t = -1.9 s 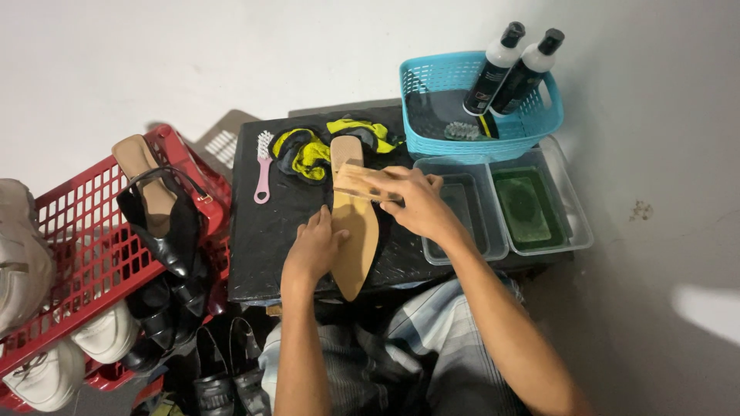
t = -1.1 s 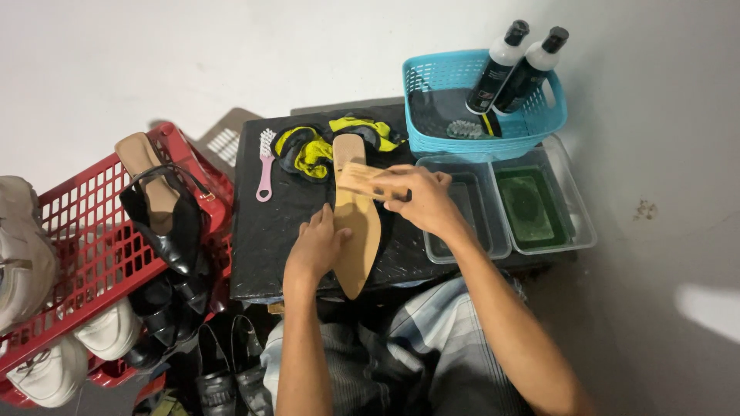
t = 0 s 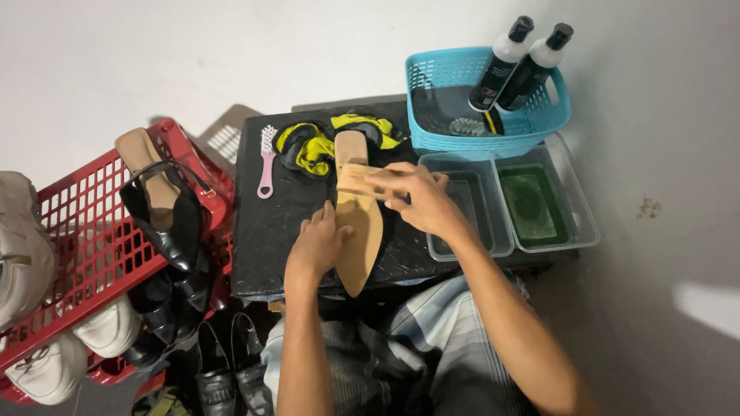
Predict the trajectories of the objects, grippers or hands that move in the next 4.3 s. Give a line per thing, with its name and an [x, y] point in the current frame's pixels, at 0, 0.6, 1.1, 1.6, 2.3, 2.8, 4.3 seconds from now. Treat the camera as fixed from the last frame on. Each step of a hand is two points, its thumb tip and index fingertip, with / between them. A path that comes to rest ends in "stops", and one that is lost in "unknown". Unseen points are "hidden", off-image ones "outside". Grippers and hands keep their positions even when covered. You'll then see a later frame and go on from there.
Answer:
right hand: [384, 201]/[366, 175] [383, 197]/[371, 174] [382, 198]/[373, 181] [386, 200]/[373, 178] [383, 199]/[376, 182] [384, 196]/[382, 173] [386, 203]/[372, 178]

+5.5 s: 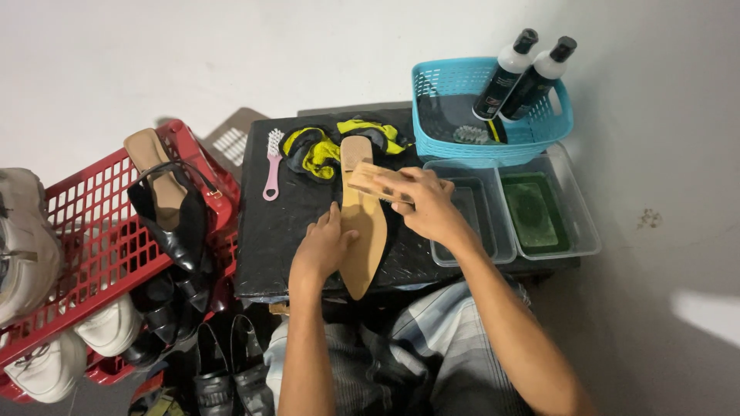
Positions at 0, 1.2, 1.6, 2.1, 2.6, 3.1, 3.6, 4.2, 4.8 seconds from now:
right hand: [391, 202]/[374, 169] [389, 202]/[386, 175] [393, 204]/[384, 182] [385, 206]/[378, 171] [383, 210]/[377, 177] [380, 213]/[377, 181] [371, 208]/[384, 174] [386, 199]/[399, 162] [382, 204]/[387, 189]

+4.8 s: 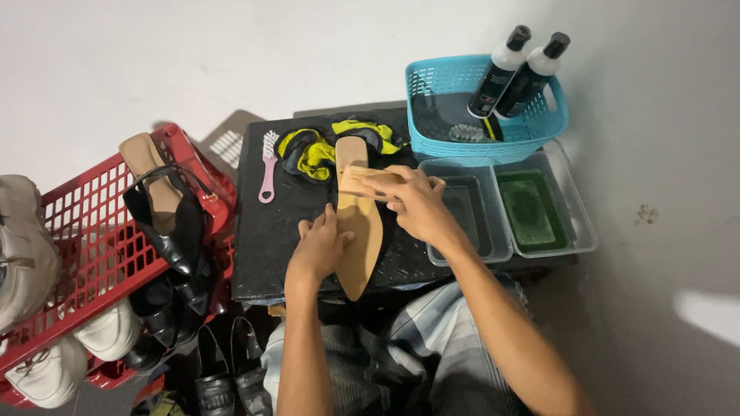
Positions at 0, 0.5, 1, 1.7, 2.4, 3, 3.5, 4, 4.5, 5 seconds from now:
right hand: [377, 204]/[383, 189] [371, 207]/[367, 204] [381, 209]/[364, 189] [385, 204]/[372, 186] [388, 205]/[371, 189] [395, 205]/[378, 188] [394, 202]/[377, 185] [382, 204]/[371, 190] [387, 201]/[373, 187] [377, 211]/[361, 184]

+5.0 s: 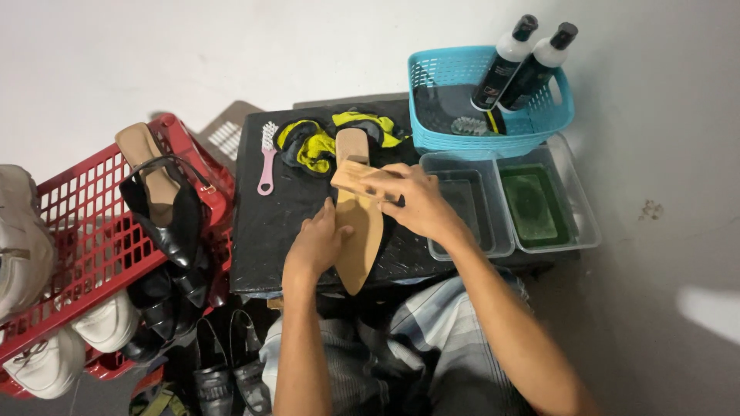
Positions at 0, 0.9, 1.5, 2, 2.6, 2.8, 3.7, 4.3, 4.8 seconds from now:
wooden scrub brush: [363, 180] [363, 182] [364, 179] [369, 181] [373, 179] stops
right hand: [377, 205]/[360, 177] [379, 205]/[360, 179] [379, 203]/[361, 182] [383, 200]/[367, 182] [391, 199]/[369, 180] [387, 200]/[385, 191] [382, 192]/[383, 163] [388, 203]/[371, 178] [384, 199]/[372, 182]

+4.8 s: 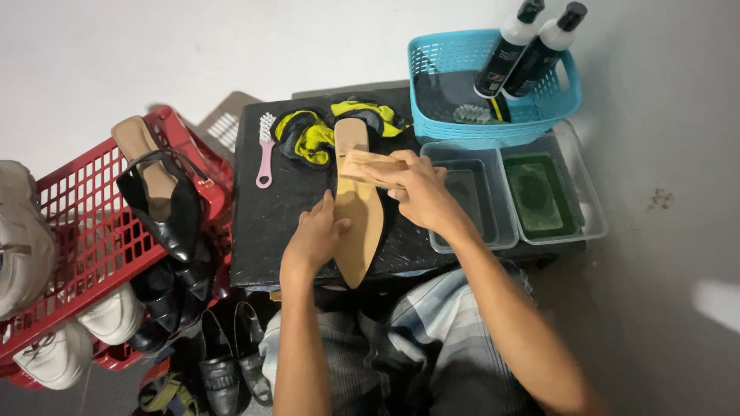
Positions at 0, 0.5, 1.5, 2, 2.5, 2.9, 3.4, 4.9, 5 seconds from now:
left hand: [348, 219]/[327, 194] [348, 218]/[325, 197] [353, 210]/[331, 173] stops

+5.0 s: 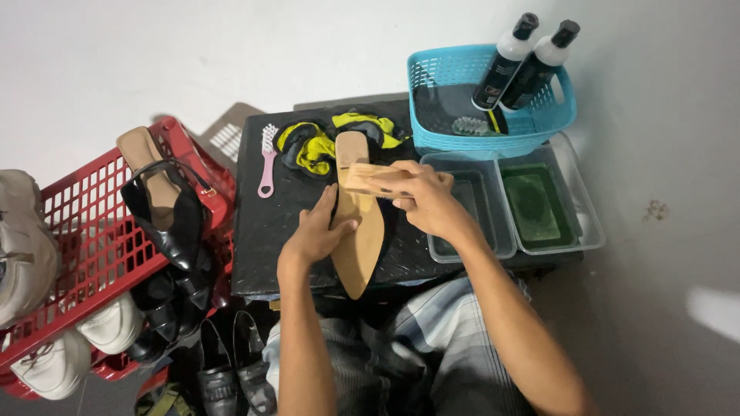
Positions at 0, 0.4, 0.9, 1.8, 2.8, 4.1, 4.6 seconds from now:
left hand: [357, 222]/[336, 183] [360, 220]/[336, 184] [359, 223]/[332, 188] [357, 223]/[333, 192] [356, 221]/[330, 198] stops
right hand: [391, 202]/[373, 184] [395, 201]/[374, 179] [372, 198]/[376, 170] [379, 191]/[371, 183] [381, 204]/[364, 181] [376, 199]/[366, 182] [376, 208]/[373, 183]

